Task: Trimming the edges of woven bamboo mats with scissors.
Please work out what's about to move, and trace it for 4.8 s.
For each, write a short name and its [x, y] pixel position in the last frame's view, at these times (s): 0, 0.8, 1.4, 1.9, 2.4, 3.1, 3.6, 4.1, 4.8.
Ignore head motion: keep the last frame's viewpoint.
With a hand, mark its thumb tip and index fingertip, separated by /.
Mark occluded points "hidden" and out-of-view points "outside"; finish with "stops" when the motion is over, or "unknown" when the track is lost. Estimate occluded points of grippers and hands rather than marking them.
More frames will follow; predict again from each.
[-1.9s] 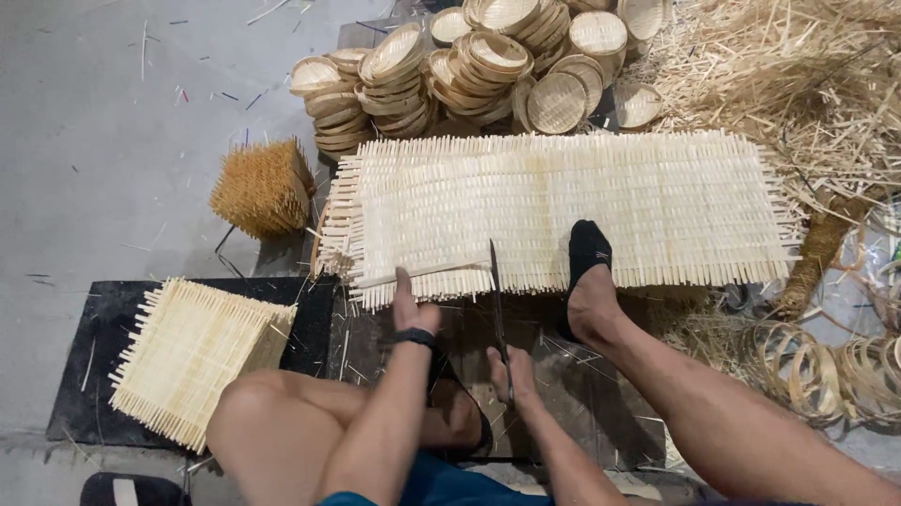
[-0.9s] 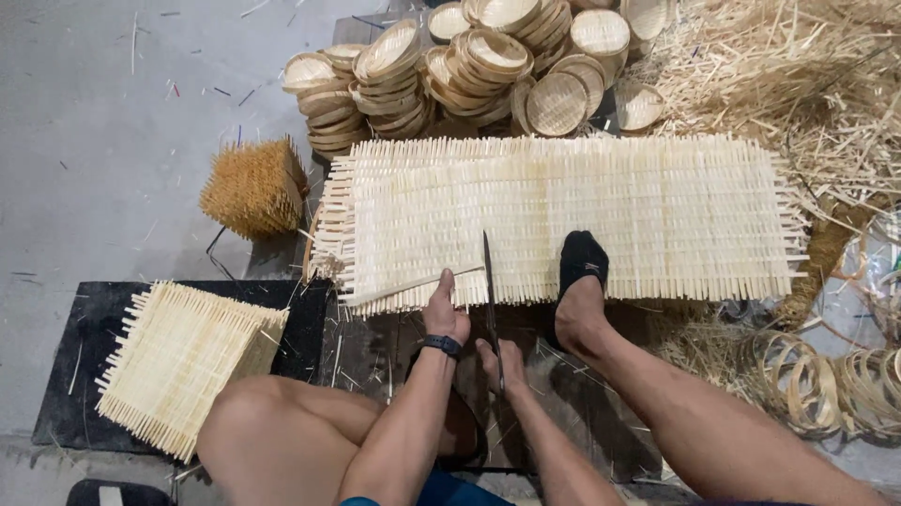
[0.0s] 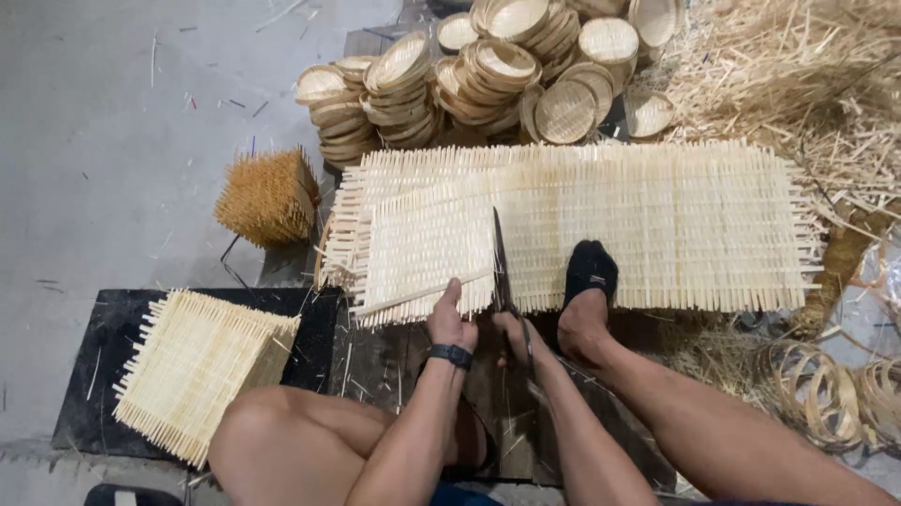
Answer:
large dark metal scissors: [507, 295] [493, 256] [494, 252] [482, 326] [468, 334] stops
thin bamboo measuring stick: [425, 292] [418, 302] [414, 301] [302, 267] [201, 230] [413, 237] [450, 224] [578, 154] [534, 268]
long woven bamboo mat: [584, 232] [595, 237] [595, 237] [595, 237] [595, 237] [595, 237] [595, 237] [595, 237] [622, 212]
square woven bamboo piece: hidden [419, 257] [420, 260] [292, 188] [236, 164] [160, 332] [198, 367] [182, 356] [182, 356]
left hand: [454, 282]/[459, 279] [450, 285]/[454, 282] [444, 285]/[448, 281] [364, 257]/[373, 274] [293, 271]/[286, 252] [179, 378]/[163, 379] [200, 409]/[189, 426] [368, 239]/[354, 214] [501, 280]/[469, 279]
right hand: [498, 311]/[495, 328] [494, 285]/[497, 295] [486, 283]/[491, 293] [495, 369]/[515, 353] [477, 338]/[486, 334] [452, 296]/[451, 286] [480, 282]/[484, 274] [591, 231]/[598, 223] [594, 269]/[593, 265]

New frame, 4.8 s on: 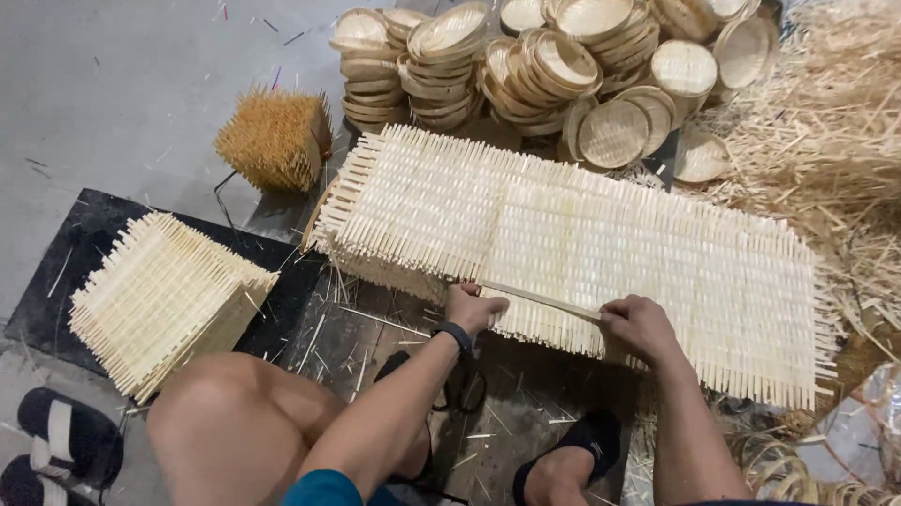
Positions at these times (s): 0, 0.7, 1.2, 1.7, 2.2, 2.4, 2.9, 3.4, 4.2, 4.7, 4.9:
large dark metal scissors: [466, 377] [466, 377] [454, 382] [500, 424] [483, 402] [486, 371] [485, 362] [494, 364] [498, 338] [501, 325] [508, 310]
thin bamboo measuring stick: [542, 299] [559, 304] [729, 309] [425, 266] [433, 263] [434, 269] [430, 272] [441, 264] [431, 281] stops
long woven bamboo mat: [655, 281] [654, 287] [782, 232] [488, 260] [486, 252] [487, 255] [474, 271] [502, 257] [509, 264] [510, 262] [518, 269]
left hand: [505, 303]/[472, 290] [517, 290]/[512, 286] [649, 259]/[660, 232] [381, 249]/[379, 248] [385, 253]/[391, 254] [388, 257]/[388, 256] [400, 267]/[361, 256] [476, 284]/[479, 280] [467, 296]/[471, 293] stops
right hand: [604, 319]/[604, 313] [593, 324]/[593, 331] [450, 380]/[468, 370] [499, 462]/[513, 445] [477, 407]/[480, 421] [478, 373]/[473, 397] [476, 374]/[482, 392] [478, 374]/[487, 394] [482, 351]/[486, 367] [488, 347]/[490, 357] [493, 332]/[491, 342]

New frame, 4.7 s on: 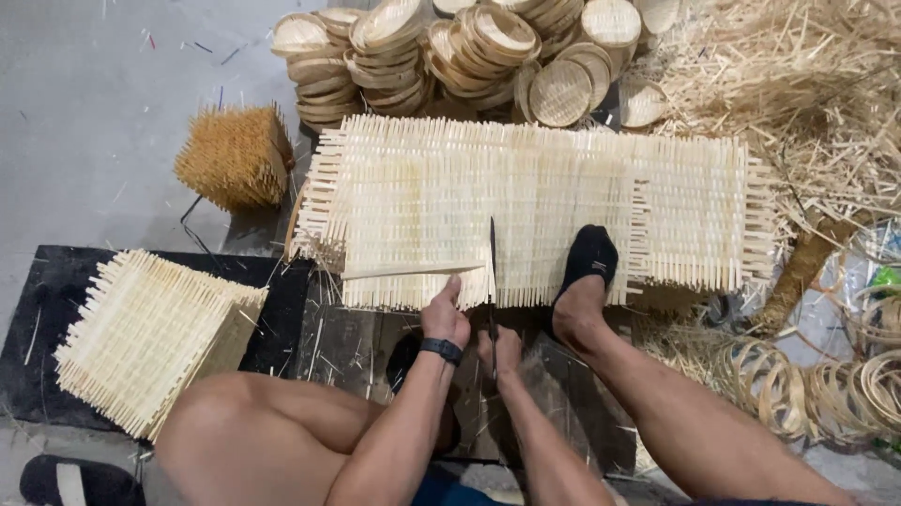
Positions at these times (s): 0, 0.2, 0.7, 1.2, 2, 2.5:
large dark metal scissors: [493, 302] [497, 287] [505, 296] [498, 251] [487, 273] [483, 388]
thin bamboo measuring stick: [414, 270] [412, 272] [413, 267] [409, 260] [386, 249] [434, 238]
long woven bamboo mat: [500, 228] [508, 233] [554, 228] stops
square woven bamboo piece: hidden hidden hidden [420, 235] [402, 229] [464, 222]
left hand: [455, 281]/[456, 278] [456, 285]/[457, 284] [455, 280]/[457, 280] [456, 280]/[459, 277] [441, 268]/[443, 266] [496, 279]/[494, 277]
right hand: [483, 327]/[487, 337] [485, 313]/[485, 323] [488, 320]/[487, 336] [500, 278]/[491, 286] [494, 307]/[490, 314] [532, 341]/[527, 348]

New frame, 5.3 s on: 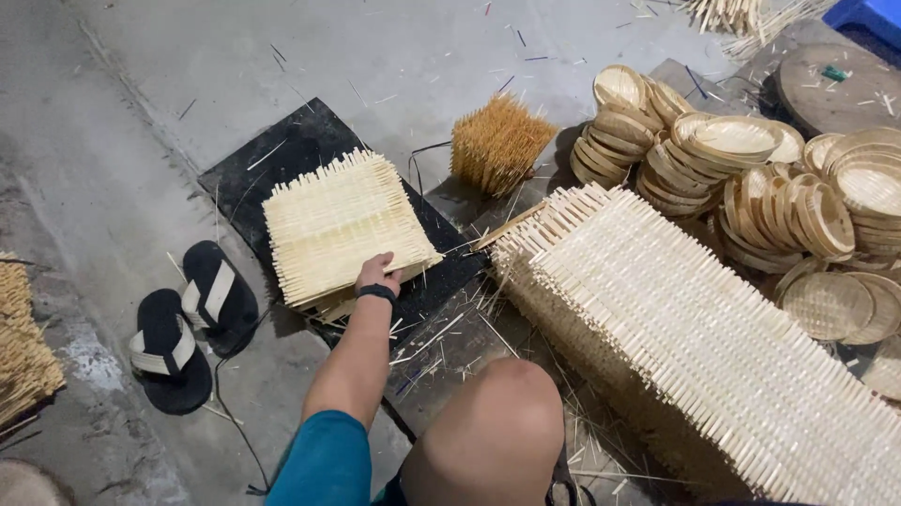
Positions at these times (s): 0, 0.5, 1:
long woven bamboo mat: [725, 351] [725, 351] [729, 391]
left hand: [385, 255]/[384, 257] [515, 260]/[500, 256] [538, 260]/[529, 253]

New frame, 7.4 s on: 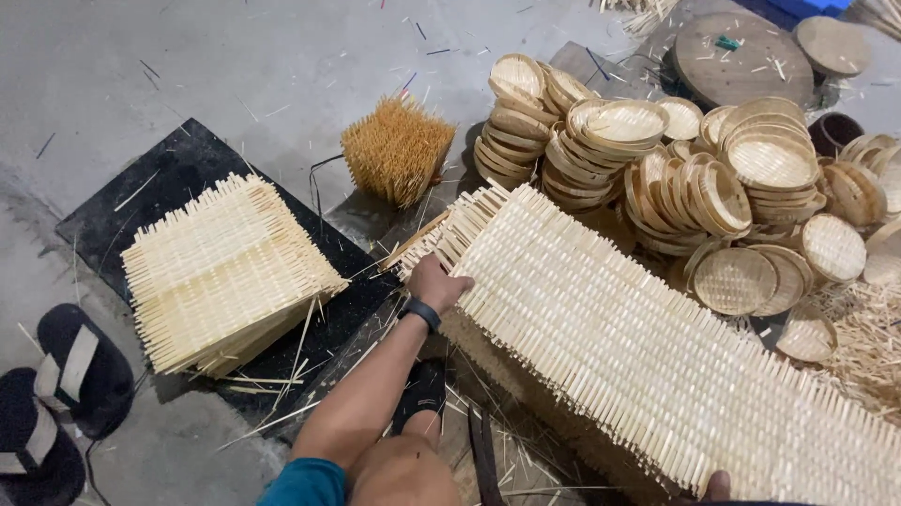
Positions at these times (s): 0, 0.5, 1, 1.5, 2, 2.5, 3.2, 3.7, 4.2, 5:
large dark metal scissors: [483, 461] [483, 461] [483, 461] [483, 461] [483, 461] [483, 461] outside outside [586, 464] [561, 434]
thin bamboo measuring stick: hidden hidden outside [769, 481] [531, 318] [488, 300] [525, 317] [553, 291] [532, 304] [519, 309]
long woven bamboo mat: [662, 358] [674, 361] [672, 373] [664, 370] [652, 367] [646, 359] [656, 381] [682, 367] [680, 385] [668, 379]
left hand: [472, 286]/[450, 279] [480, 275]/[465, 271] [487, 295]/[456, 296] [499, 298]/[493, 284] [497, 298]/[488, 316] [494, 304]/[493, 305] [505, 300]/[503, 296] [529, 274]/[530, 264] [506, 288]/[506, 281] [502, 338]/[500, 302]

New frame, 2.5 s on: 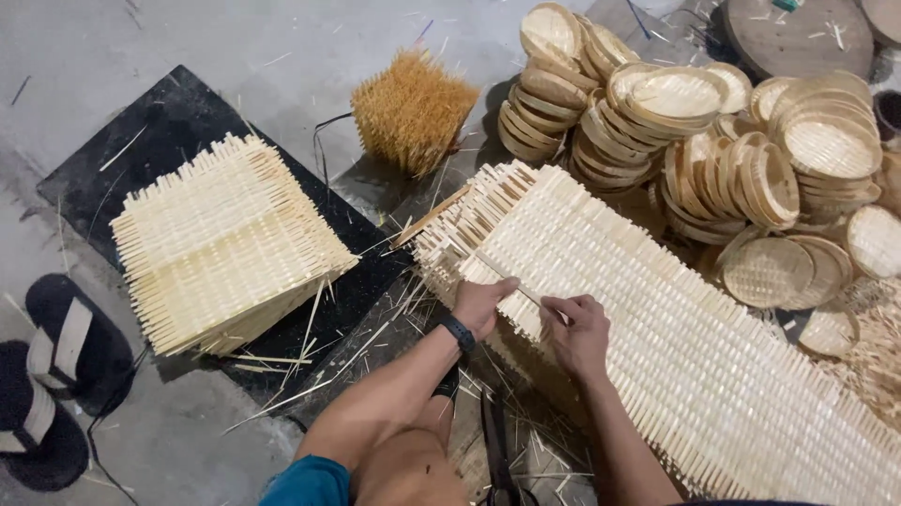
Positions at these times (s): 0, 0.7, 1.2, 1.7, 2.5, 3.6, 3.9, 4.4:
large dark metal scissors: [497, 461] [507, 483] outside [619, 466] [587, 425] [627, 421] [605, 400] [625, 401]
thin bamboo measuring stick: [510, 278] [548, 297] [583, 273] [558, 285] [543, 289] [534, 320] [530, 315] [535, 322]
long woven bamboo mat: [676, 344] [686, 368] [719, 359] [714, 375] [700, 368] [707, 397] [712, 391] [709, 402]
left hand: [516, 283]/[513, 282] [528, 278]/[525, 273] [559, 255]/[560, 242] [531, 267]/[530, 258] [524, 319]/[522, 280] [558, 338]/[551, 328] [556, 335]/[547, 325] [559, 344]/[551, 333]
right hand: [542, 310]/[547, 301] outside outside [577, 442]/[542, 435] [547, 414]/[542, 434] [569, 401]/[552, 416] [558, 403]/[555, 406] [575, 399]/[562, 407]

